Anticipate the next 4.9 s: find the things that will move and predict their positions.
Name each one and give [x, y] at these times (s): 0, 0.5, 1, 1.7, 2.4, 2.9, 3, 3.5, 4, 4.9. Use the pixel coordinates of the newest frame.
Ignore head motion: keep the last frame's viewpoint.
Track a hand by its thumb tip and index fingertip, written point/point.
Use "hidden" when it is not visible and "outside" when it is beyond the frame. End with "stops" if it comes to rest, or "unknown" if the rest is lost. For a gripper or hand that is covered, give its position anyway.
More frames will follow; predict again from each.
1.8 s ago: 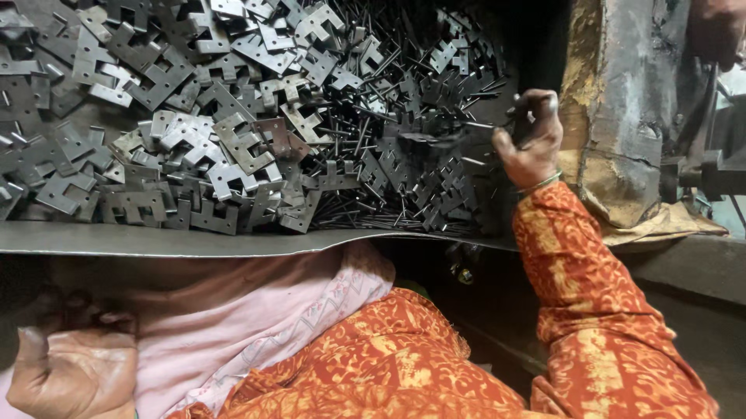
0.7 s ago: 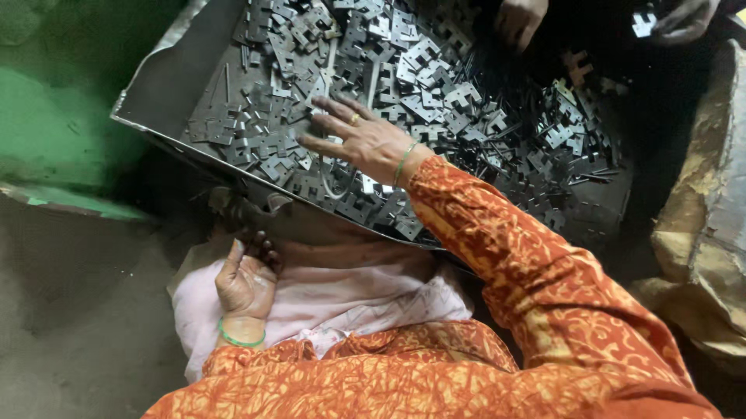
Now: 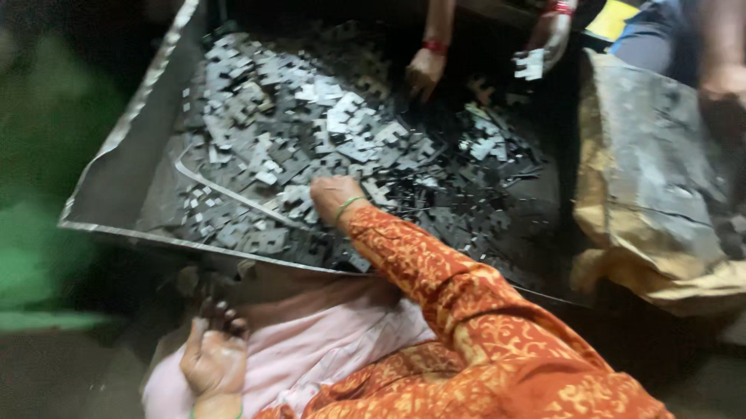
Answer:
notched metal hinge leaf: hidden hidden hidden hidden [459, 208] [477, 224] [475, 222] [444, 231] [439, 226] [361, 248]
notched metal hinge leaf: hidden hidden hidden hidden hidden hidden hidden [351, 192] [333, 184] [355, 212]
left hand: [192, 315]/[206, 299] [174, 336]/[188, 328] [182, 345]/[192, 326] [188, 338]/[200, 320] [249, 295]/[241, 278] [359, 238]/[344, 217] [361, 229]/[338, 202] [360, 201]/[350, 188] [342, 201]/[327, 184] [348, 220]/[357, 202]
right hand: [320, 200]/[321, 197] [546, 220]/[551, 218] [535, 256]/[547, 255] [555, 263]/[564, 251] [453, 223]/[455, 204] [470, 238]/[475, 222] [467, 235]/[472, 218] [441, 245]/[444, 225] [440, 235]/[438, 222] [428, 188]/[398, 174]

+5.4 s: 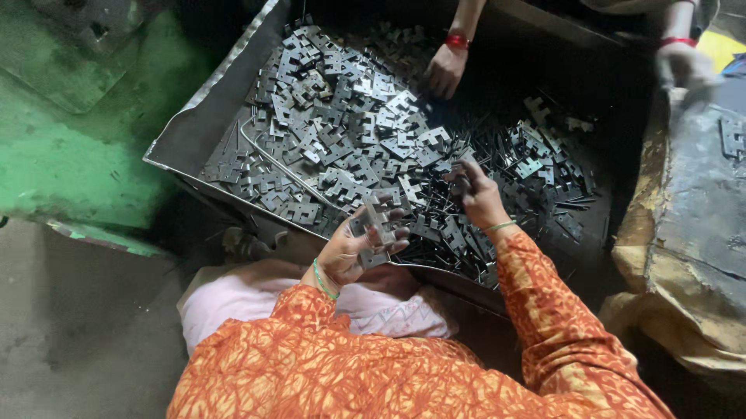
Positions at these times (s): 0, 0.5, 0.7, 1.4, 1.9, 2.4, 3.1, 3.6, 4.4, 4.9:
notched metal hinge leaf: [373, 242] [369, 250] [378, 251] [602, 177] [722, 234] [722, 234] [722, 234] [722, 234] hidden hidden
notched metal hinge leaf: [373, 216] [352, 233] [363, 236] [602, 169] [740, 238] [740, 238] [740, 238] [740, 238] hidden hidden
steel hinge piece: hidden hidden hidden hidden hidden [471, 231] [483, 213] [479, 223] [703, 227] [684, 220]
left hand: [372, 228]/[386, 199] [377, 238]/[373, 205] [392, 244]/[386, 212] [399, 199]/[400, 202] [406, 204]/[394, 196] [423, 206]/[419, 198] [417, 209]/[419, 210] [398, 183]/[398, 183] [399, 224]/[403, 211] [396, 197]/[398, 190]
right hand: [457, 179]/[453, 162] [438, 194]/[439, 189] [451, 208]/[450, 197] [604, 196]/[615, 176] [534, 228]/[533, 203] [464, 232]/[459, 216] [490, 224]/[491, 220] [484, 223]/[485, 211] [691, 250]/[725, 218] [667, 245]/[696, 208]

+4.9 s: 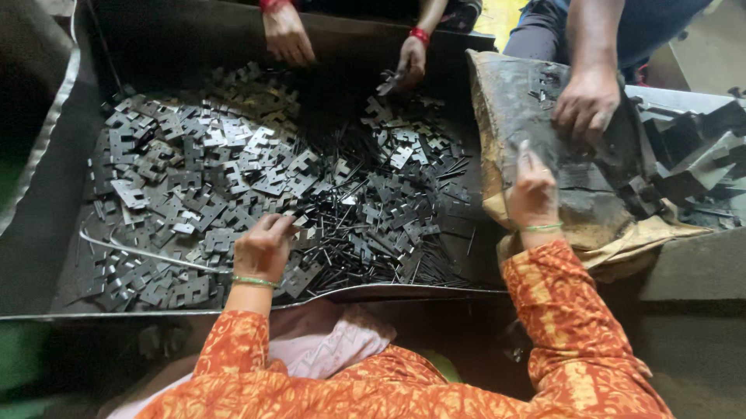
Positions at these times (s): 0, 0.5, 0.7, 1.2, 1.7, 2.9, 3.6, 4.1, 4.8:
steel hinge piece: [523, 157] [554, 166] [554, 166] [554, 166] hidden hidden hidden hidden hidden
steel hinge piece: hidden [271, 214] [238, 220] [368, 207] [334, 216] [568, 169] hidden hidden hidden
steel hinge piece: hidden hidden hidden hidden hidden [364, 238] [395, 233] [395, 234] [348, 247]
left hand: [289, 231]/[287, 224] [255, 228]/[238, 228] [262, 231]/[251, 215] [323, 242]/[313, 231] [294, 216]/[311, 214] [301, 222]/[291, 220] [295, 221]/[289, 206] [313, 235]/[310, 229] [325, 217]/[334, 219]
right hand: [525, 180]/[530, 143] [411, 206]/[407, 186] [366, 218]/[363, 196] [369, 205]/[361, 195] [347, 232]/[337, 206] [366, 254]/[356, 227] [396, 248]/[394, 220] [400, 240]/[397, 221] [359, 251]/[346, 223]

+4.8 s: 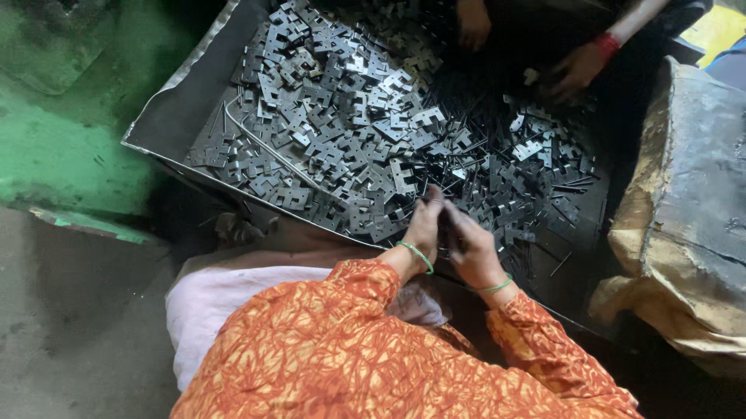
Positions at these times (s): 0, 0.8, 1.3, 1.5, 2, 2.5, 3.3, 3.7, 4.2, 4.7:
steel hinge piece: [444, 221] [735, 237] [735, 237] [735, 237] [735, 237] hidden hidden hidden hidden hidden
steel hinge piece: hidden hidden [516, 201] [510, 189] [442, 209] [449, 193] [745, 184] [730, 234] stops
left hand: [429, 183]/[434, 189] [400, 205]/[398, 194] [393, 198]/[402, 189] [390, 177]/[381, 160] [366, 162]/[370, 163] [391, 179]/[395, 185] [390, 197]/[390, 180] [388, 183]/[392, 175] [394, 199]/[395, 195] [392, 161]/[394, 164]
right hand: [451, 229]/[452, 197] [550, 212]/[531, 186] [520, 182]/[522, 173] [502, 192]/[516, 171] [434, 215]/[437, 192] [444, 197]/[447, 179] [734, 201]/outside [622, 196]/[625, 190] [489, 207]/[492, 201] [524, 191]/[524, 180]

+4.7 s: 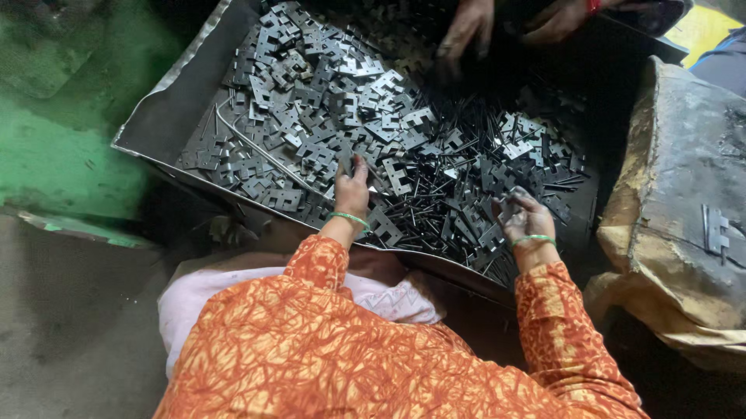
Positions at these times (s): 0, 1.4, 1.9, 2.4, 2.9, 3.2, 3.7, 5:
steel hinge piece: hidden [422, 204] [503, 214] [507, 213] [463, 198] outside [722, 240] hidden
steel hinge piece: hidden hidden hidden hidden hidden hidden [492, 229] [453, 201]
left hand: [384, 162]/[386, 164] [414, 185]/[406, 186] [403, 190]/[406, 177] [410, 169]/[411, 168] [436, 207]/[422, 197] [382, 220]/[381, 211] [408, 186]/[410, 177] [433, 184]/[433, 181]
right hand: [516, 190]/[516, 180] [475, 212]/[484, 188] [508, 205]/[506, 197] [509, 206]/[511, 193] [476, 210]/[480, 183] [732, 206]/outside [486, 244]/[499, 207] [466, 213]/[468, 188]

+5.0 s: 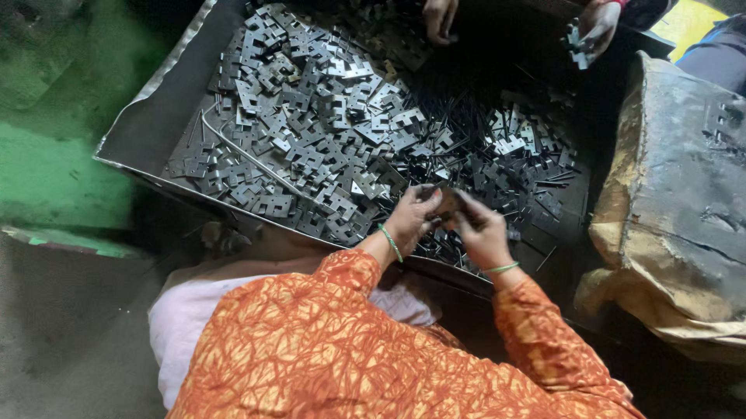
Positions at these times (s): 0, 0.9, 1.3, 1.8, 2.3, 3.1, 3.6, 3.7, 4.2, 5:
steel hinge piece: [445, 201] [698, 222] [698, 222] [698, 222] hidden hidden hidden hidden hidden hidden
steel hinge piece: hidden hidden [504, 223] [496, 187] [480, 184] [697, 219] [697, 219] [697, 219] [697, 219] hidden
steel hinge piece: hidden hidden hidden hidden hidden [384, 167] [418, 192] [405, 162] [507, 219] [409, 214]
left hand: [425, 184]/[425, 182] [405, 173]/[403, 176] [397, 221]/[390, 217] [385, 169]/[390, 172] [438, 195]/[430, 182] [414, 182]/[407, 174] [412, 189]/[409, 178] [405, 181]/[400, 161] [400, 207]/[401, 207] [399, 175]/[417, 189]
right hand: [459, 213]/[460, 188] [479, 251]/[491, 219] [490, 229]/[500, 218] [494, 200]/[502, 184] [499, 199]/[503, 181] [479, 244]/[489, 224] [484, 229]/[488, 214] [487, 222]/[492, 208] [504, 216]/[502, 206] [421, 227]/[420, 193]

